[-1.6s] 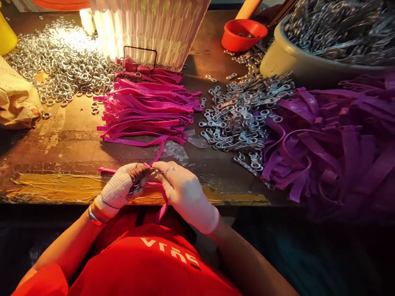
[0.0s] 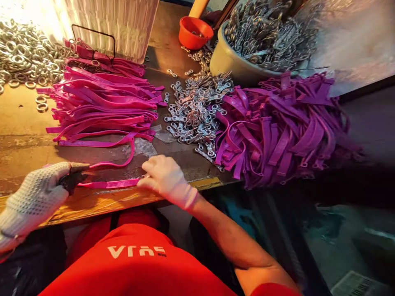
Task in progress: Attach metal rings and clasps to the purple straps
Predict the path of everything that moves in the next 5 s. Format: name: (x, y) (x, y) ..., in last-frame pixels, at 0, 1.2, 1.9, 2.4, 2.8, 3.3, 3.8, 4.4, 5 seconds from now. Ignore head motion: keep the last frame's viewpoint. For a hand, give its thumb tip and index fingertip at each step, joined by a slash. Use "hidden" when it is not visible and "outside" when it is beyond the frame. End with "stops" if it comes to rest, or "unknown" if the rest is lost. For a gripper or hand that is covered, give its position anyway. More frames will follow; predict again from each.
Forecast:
magenta strap: (110, 184) (63, 169) stops
magenta strap: (111, 164) (111, 164) (111, 164) (112, 172) (113, 185) (110, 187) (122, 180) (108, 191) (107, 191)
handful of metal rings: (71, 181) (118, 206) (115, 207) (92, 207) (102, 175) (113, 178) hidden hidden hidden
metal clasp: (144, 176) hidden (152, 180) stops
metal clasp: hidden hidden (128, 193) (127, 171) (130, 171) (134, 171) (131, 168) hidden hidden
left hand: (94, 178)/(95, 176) (139, 185)/(136, 197) (128, 183)/(123, 194) (106, 178)/(109, 188) (123, 162)/(125, 162) (131, 163)/(127, 175) (131, 174)/(129, 180) (130, 169)/(126, 179) (132, 171)/(127, 179)
right hand: (141, 173)/(149, 168) (133, 185)/(121, 185) (129, 190)/(132, 198) (129, 172)/(129, 173) (127, 195)/(119, 190) (139, 173)/(133, 165) (136, 165)/(134, 161) (131, 173)/(133, 173) (131, 171)/(135, 169)

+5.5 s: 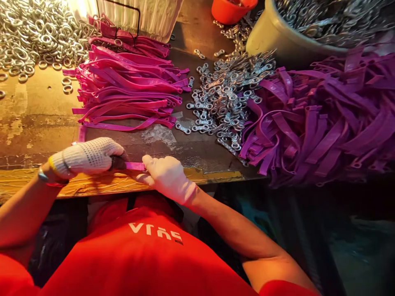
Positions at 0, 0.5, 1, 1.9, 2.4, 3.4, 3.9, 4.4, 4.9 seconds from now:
magenta strap: (128, 166) (110, 151) stops
magenta strap: (122, 128) (122, 128) (122, 128) (122, 128) (122, 128) (120, 131) (130, 145) (129, 160) (139, 159)
handful of metal rings: hidden (117, 152) (131, 163) (127, 163) hidden hidden (126, 147) hidden hidden
metal clasp: (183, 127) (179, 127) (166, 142) (134, 151) (140, 154) (137, 136) (142, 140) (148, 144) (154, 149)
right hand: (138, 173)/(148, 163) (173, 144)/(178, 138) (171, 142)/(164, 138) (139, 151)/(138, 148) (145, 157)/(139, 154) (140, 140)/(142, 141) (133, 169)/(130, 171) (155, 152)/(150, 149) (158, 155)/(154, 144)

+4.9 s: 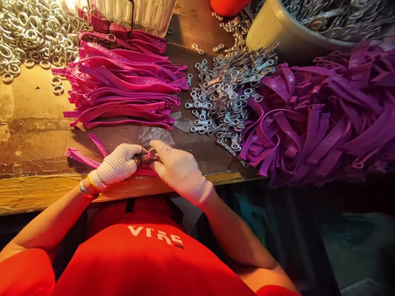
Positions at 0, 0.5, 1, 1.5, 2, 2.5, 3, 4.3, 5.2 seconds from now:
handful of metal rings: hidden hidden (128, 157) (131, 166) (135, 176) (131, 177) (134, 172) hidden hidden
metal clasp: (152, 153) (158, 150) (165, 147) stops
metal clasp: hidden hidden (194, 124) (151, 150) (155, 151) (150, 157) hidden (151, 158) hidden
left hand: (149, 158)/(149, 162) (151, 152)/(150, 157) (141, 143)/(151, 141) (152, 148)/(152, 139) (149, 153)/(148, 158) (149, 155)/(143, 170) (154, 149)/(144, 161) (136, 155)/(141, 151) (159, 132)/(164, 128)
right hand: (156, 159)/(151, 147) (152, 163)/(161, 162) (195, 128)/(192, 125) (149, 155)/(148, 146) (154, 151)/(159, 145) (151, 154)/(146, 157) (149, 151)/(154, 159) (153, 160)/(155, 159) (150, 170)/(149, 167)

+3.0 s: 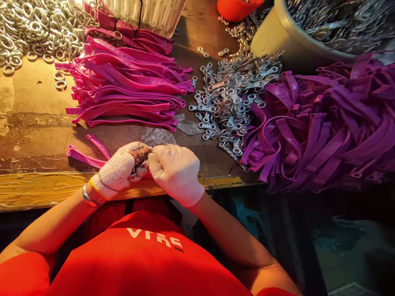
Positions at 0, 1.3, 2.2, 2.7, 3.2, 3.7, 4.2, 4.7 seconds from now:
magenta strap: (131, 122) (131, 122) (127, 125) (126, 124) (119, 141) (121, 142) (121, 147) (122, 147)
metal clasp: hidden (153, 159) hidden hidden hidden (158, 154) (160, 155) (161, 155)
left hand: (159, 150)/(147, 162) (139, 155)/(144, 151) (162, 133)/(167, 129) (156, 146)/(157, 145) (161, 157)/(155, 163) (161, 164)/(151, 171) (160, 166)/(153, 172) (159, 158)/(154, 169)
right hand: (153, 152)/(157, 160) (156, 161)/(157, 160) (152, 171)/(150, 168) (164, 171)/(156, 161) (169, 157)/(161, 155) (163, 157)/(159, 151) (162, 165)/(157, 160) (159, 159)/(157, 151)

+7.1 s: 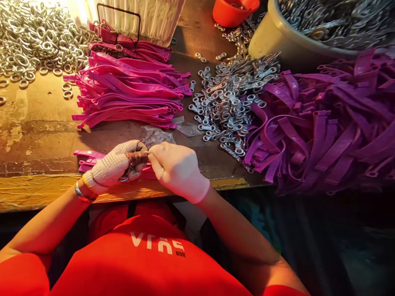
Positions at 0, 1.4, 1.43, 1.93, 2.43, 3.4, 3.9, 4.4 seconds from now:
magenta strap: (127, 118) (136, 182) (145, 189) (152, 191) (156, 188) (155, 196) (134, 167) (149, 163)
handful of metal rings: (128, 171) (115, 155) (116, 158) (124, 180) hidden hidden hidden (125, 163)
metal clasp: (149, 154) hidden hidden hidden hidden hidden (169, 163) (174, 161)
left hand: (152, 155)/(144, 163) (135, 134)/(135, 140) (137, 137)/(135, 144) (150, 154)/(138, 169) (155, 163)/(143, 173) (149, 172)/(142, 185) unknown
right hand: (149, 155)/(151, 159) (144, 194)/(136, 195) (146, 185)/(138, 182) (153, 155)/(149, 154) (153, 156)/(149, 156) (152, 172)/(151, 166) (159, 171)/(168, 165) (200, 130)/(200, 126)

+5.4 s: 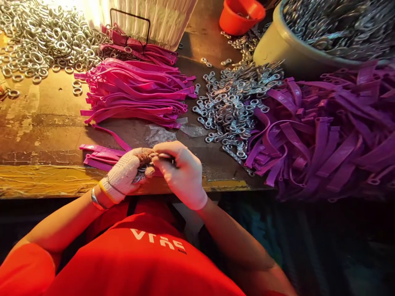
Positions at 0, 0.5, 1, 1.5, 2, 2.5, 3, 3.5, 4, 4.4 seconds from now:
magenta strap: (117, 138) (117, 138) (117, 138) (129, 113) (127, 126) (128, 132) (127, 133) (123, 141) (129, 149) (151, 157)
handful of metal rings: (141, 173) (138, 180) (133, 171) (141, 138) (131, 179) hidden hidden hidden hidden hidden
metal clasp: (160, 155) (157, 151) (151, 149) (160, 128) (160, 160) (159, 161) (158, 162) (157, 163) (165, 161) (177, 156)
left hand: (156, 157)/(158, 162) (153, 153)/(150, 165) (152, 144)/(145, 156) (147, 135)/(153, 123) (153, 152)/(150, 161) (150, 165)/(146, 170) (150, 165)/(145, 172) unknown
right hand: (155, 157)/(152, 152) (155, 153)/(156, 144) (150, 153)/(149, 157) (160, 129)/(159, 131) (161, 164)/(153, 156) (156, 162)/(154, 161) (151, 166)/(153, 161) (153, 165)/(162, 165) (154, 168)/(164, 163) (198, 145)/(195, 141)

